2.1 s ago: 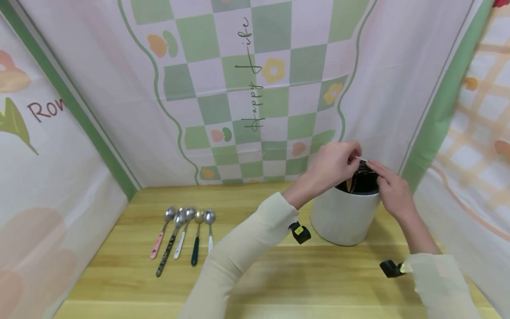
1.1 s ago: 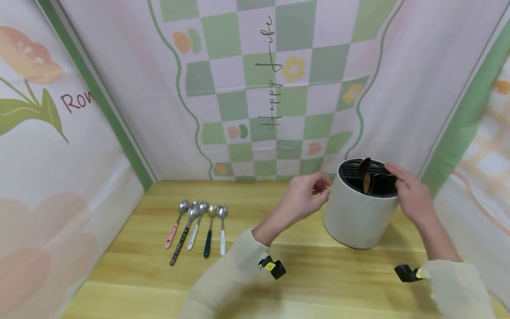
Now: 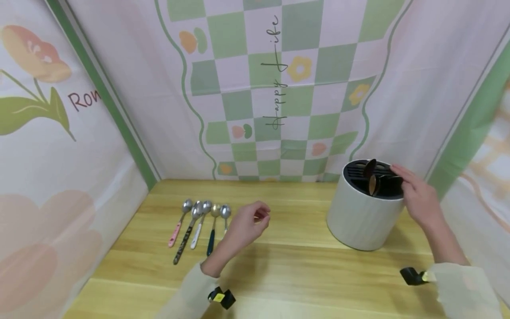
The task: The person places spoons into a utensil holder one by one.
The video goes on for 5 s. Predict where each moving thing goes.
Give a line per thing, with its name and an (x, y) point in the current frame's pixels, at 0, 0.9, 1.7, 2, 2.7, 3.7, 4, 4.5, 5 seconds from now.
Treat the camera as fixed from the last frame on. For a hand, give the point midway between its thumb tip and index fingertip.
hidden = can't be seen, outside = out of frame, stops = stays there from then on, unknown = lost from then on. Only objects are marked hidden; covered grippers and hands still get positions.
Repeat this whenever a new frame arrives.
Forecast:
large spoon with black patterned handle: (187, 233) (187, 233) (188, 229) (189, 228) (189, 224) (204, 211) (213, 209) (233, 208) (249, 207)
left hand: (281, 215) (221, 222) (199, 234) (198, 235) (197, 234) (216, 218) (226, 217) (244, 217) (260, 216)

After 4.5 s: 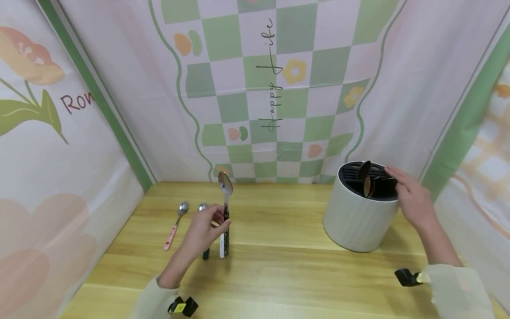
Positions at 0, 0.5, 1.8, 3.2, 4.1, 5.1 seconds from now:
large spoon with black patterned handle: (226, 213) (240, 211) (284, 193) (341, 151) (352, 161) (351, 170)
left hand: (240, 219) (256, 219) (298, 199) (353, 159) (366, 166) (362, 183)

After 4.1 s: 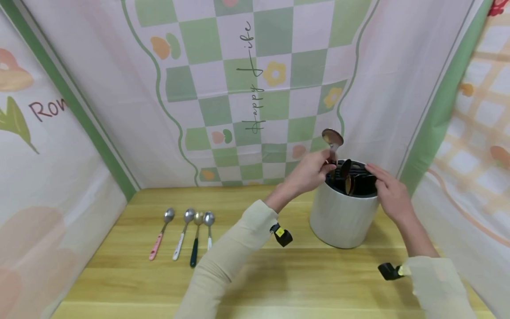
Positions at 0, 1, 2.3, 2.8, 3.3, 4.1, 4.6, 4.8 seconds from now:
large spoon with black patterned handle: (334, 159) (333, 169) (326, 170) stops
left hand: (347, 164) (344, 181) (329, 186) (305, 201) (287, 216) (253, 231) (230, 237) (221, 237)

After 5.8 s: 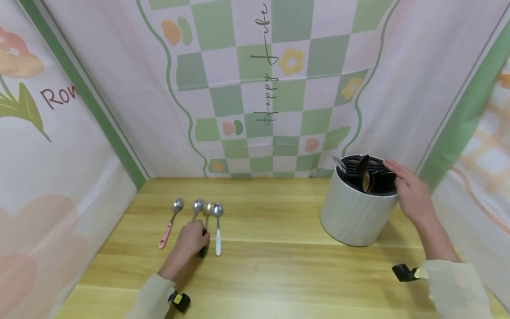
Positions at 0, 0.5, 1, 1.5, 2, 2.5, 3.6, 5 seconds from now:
gold spoon with dark green handle: (205, 229) (207, 233) (206, 231) (210, 230) (219, 235) (236, 243) (279, 242) (327, 217)
left hand: (216, 235) (217, 237) (218, 234) (221, 230) (229, 230) (239, 229) (267, 225) (309, 210)

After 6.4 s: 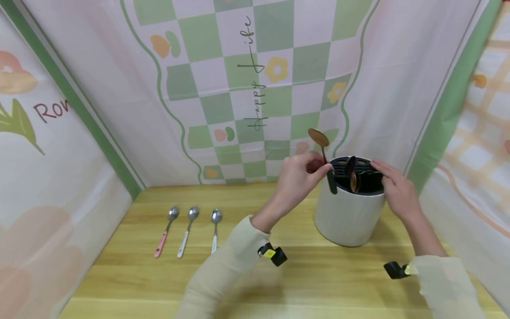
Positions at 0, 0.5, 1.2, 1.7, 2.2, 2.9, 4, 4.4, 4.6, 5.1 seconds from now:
gold spoon with dark green handle: (326, 162) (336, 157) (339, 165) (346, 168) (343, 172) (340, 177) (336, 173) stops
left hand: (340, 166) (350, 158) (353, 165) (358, 168) (357, 177) (354, 183) (330, 193) (307, 200) (295, 203) (270, 208)

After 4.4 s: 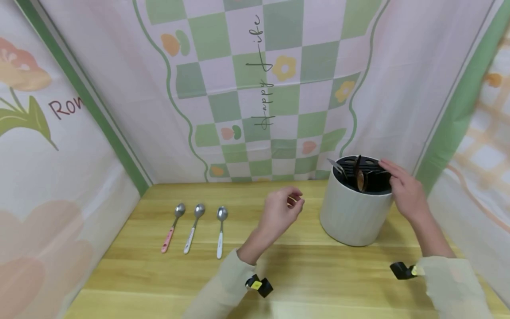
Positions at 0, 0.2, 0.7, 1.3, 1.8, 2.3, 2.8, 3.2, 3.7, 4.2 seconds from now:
silver spoon with white handle: (221, 232) (221, 232) (221, 232) (221, 232) (221, 232) (220, 229) (222, 230) (227, 227) (235, 223) (245, 220)
left hand: (313, 199) (302, 201) (277, 206) (246, 217) (233, 228) (232, 238) (233, 237) (236, 235) (245, 228) (254, 226)

